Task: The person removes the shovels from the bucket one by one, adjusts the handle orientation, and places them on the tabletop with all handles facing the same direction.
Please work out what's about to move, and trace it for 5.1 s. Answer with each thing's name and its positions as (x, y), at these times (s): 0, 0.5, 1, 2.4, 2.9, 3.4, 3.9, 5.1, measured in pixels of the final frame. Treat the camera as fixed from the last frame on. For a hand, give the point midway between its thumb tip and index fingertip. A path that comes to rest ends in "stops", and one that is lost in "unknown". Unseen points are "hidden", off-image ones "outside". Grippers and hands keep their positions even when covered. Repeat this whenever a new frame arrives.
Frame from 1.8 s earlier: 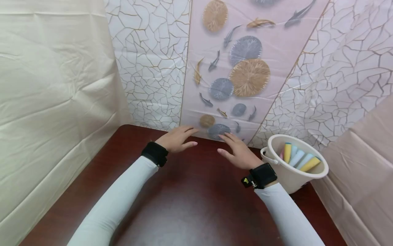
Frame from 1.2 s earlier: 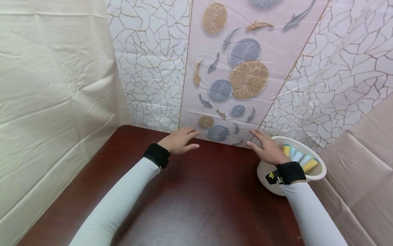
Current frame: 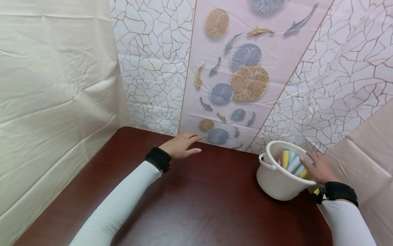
white plastic bucket: (284, 172) (283, 172) (279, 170) (239, 158) (223, 154) (215, 152) (213, 151) (215, 155)
light blue toy shovel: (294, 165) (294, 165) (290, 162) (247, 150) (231, 146) (223, 144) stops
green shovel with yellow handle: (286, 159) (286, 159) (281, 157) (239, 146) (223, 142) (216, 140) (214, 139) (217, 144)
left hand: (206, 144) (204, 144) (203, 144) (209, 145) (209, 143) (202, 139) (201, 139) (229, 134)
right hand: (307, 154) (310, 154) (305, 153) (260, 139) (243, 134) (234, 132) (231, 132) (235, 135)

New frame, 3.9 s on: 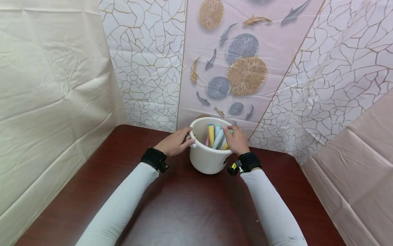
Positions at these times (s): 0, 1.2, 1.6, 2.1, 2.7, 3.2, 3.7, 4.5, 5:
light blue toy shovel: (219, 139) (220, 141) (220, 141) hidden hidden hidden hidden (222, 131) (201, 125)
left hand: (198, 135) (226, 129) (228, 137) (230, 139) (226, 140) (226, 142) (222, 138) (217, 122) (195, 125)
right hand: (230, 127) (233, 130) stops

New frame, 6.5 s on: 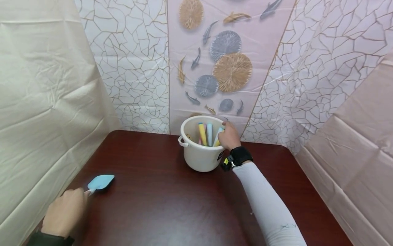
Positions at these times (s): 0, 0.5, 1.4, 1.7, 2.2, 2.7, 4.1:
light blue toy shovel: (91, 190) (93, 194) (97, 193) (98, 194) (100, 192) (112, 191) (112, 191)
left hand: (93, 196) (92, 209) (92, 211) (92, 212) (93, 206) (122, 172) (221, 127)

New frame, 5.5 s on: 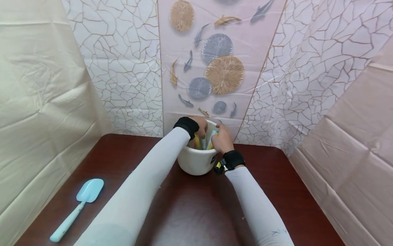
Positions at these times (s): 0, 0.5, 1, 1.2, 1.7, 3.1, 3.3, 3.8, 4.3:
green shovel with yellow handle: (197, 142) (197, 142) (198, 144) (198, 145) hidden (189, 130) (184, 131) (169, 134) (139, 140)

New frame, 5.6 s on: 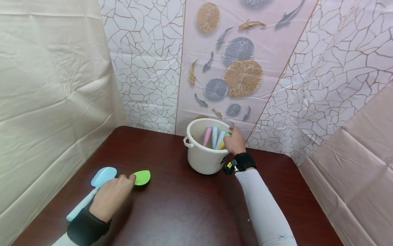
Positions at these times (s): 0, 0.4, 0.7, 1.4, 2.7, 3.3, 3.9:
green shovel with yellow handle: (136, 180) (134, 184) (132, 185) (132, 187) (147, 185) stops
left hand: (133, 180) (131, 188) (131, 193) (131, 198) (148, 178) (197, 135) (214, 123)

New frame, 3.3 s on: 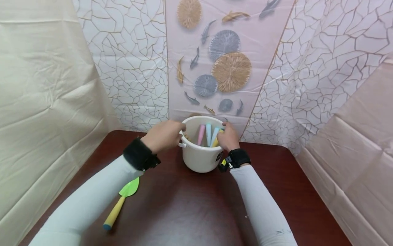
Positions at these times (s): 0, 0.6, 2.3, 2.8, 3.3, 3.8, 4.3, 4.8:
yellow shovel with wooden handle: hidden hidden hidden hidden hidden (198, 142) (199, 135) (198, 124)
left hand: (187, 134) (204, 120) unknown

